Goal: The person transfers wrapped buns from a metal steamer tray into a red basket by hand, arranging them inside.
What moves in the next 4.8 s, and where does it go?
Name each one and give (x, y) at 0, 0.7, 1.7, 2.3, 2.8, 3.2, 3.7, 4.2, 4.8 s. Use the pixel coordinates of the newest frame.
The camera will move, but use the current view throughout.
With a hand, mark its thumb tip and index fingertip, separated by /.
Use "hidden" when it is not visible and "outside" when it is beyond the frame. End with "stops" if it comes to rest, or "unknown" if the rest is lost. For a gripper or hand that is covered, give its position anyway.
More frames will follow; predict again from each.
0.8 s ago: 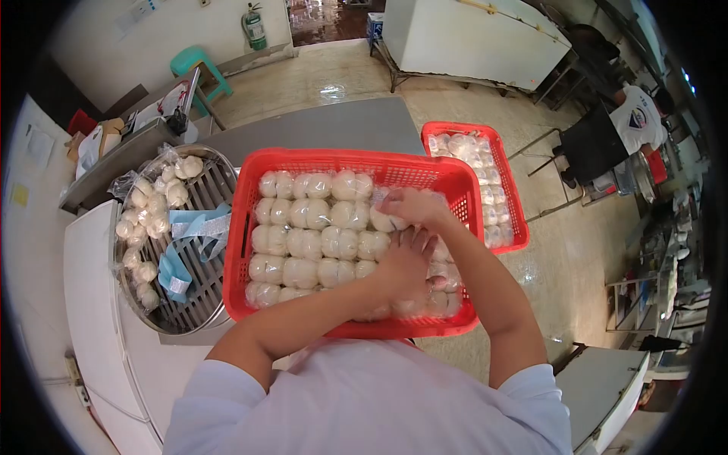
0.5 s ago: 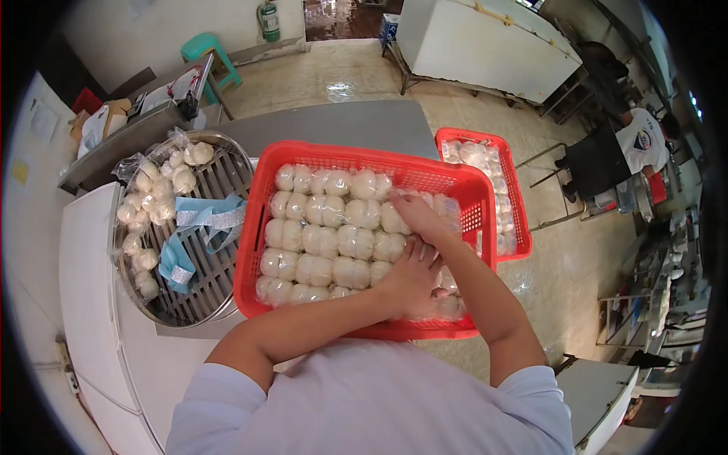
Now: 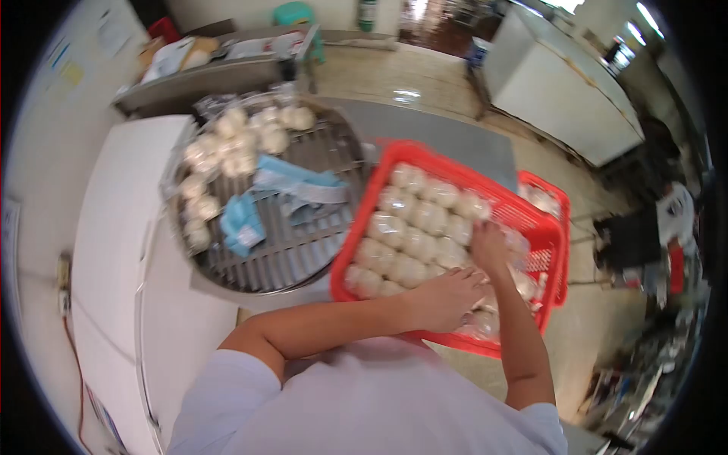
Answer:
plastic-wrapped white buns: (238, 160) (222, 162) (408, 240) (509, 245) (481, 219) (473, 216) (478, 209) stops
plastic-wrapped white buns: (199, 198) (199, 198) (199, 198) (199, 198) (199, 198) (199, 198) (199, 198) (202, 197) (331, 256)
left hand: (471, 320)/(486, 287) (225, 158)/(223, 142) (413, 207)/(432, 200) (515, 242)/(518, 255) (486, 223)/(494, 212) (485, 214)/(490, 204) (425, 259)/(430, 241) (179, 193)/(173, 173) (289, 262)/(305, 251)
right hand: (471, 229)/(479, 227) (453, 238)/(480, 226) (433, 218)/(424, 214) (530, 257)/(543, 238) (509, 211)/(509, 227) (499, 203)/(507, 222) (488, 204)/(513, 218) (449, 212)/(480, 192) (305, 268)/(299, 235)

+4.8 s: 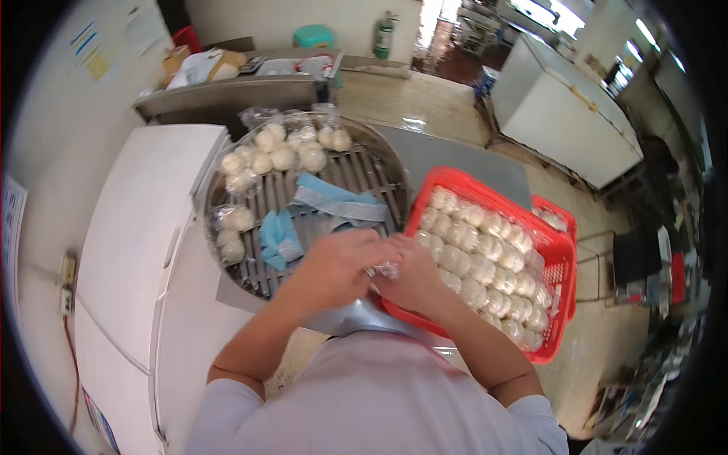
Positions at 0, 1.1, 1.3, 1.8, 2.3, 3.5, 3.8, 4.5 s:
plastic-wrapped white buns: (384, 268) (520, 266) (517, 271) (512, 264) stops
plastic-wrapped white buns: (237, 163) (237, 163) (237, 163) (237, 163) (244, 159) (555, 242) (539, 252) (515, 239)
left hand: (368, 267)/(389, 255) (520, 284)/(516, 277) (502, 288)/(502, 279) (396, 229)/(394, 218) (235, 159)/(239, 150) (539, 274)/(533, 261) (516, 287)/(513, 268) (476, 281)/(475, 260)
right hand: (371, 276)/(368, 245) (534, 249)/(534, 254) (526, 248)/(523, 255) (516, 246)/(531, 248) (475, 259)/(494, 250) (560, 236)/(566, 236) (544, 241)/(548, 250) (532, 234)/(540, 244)

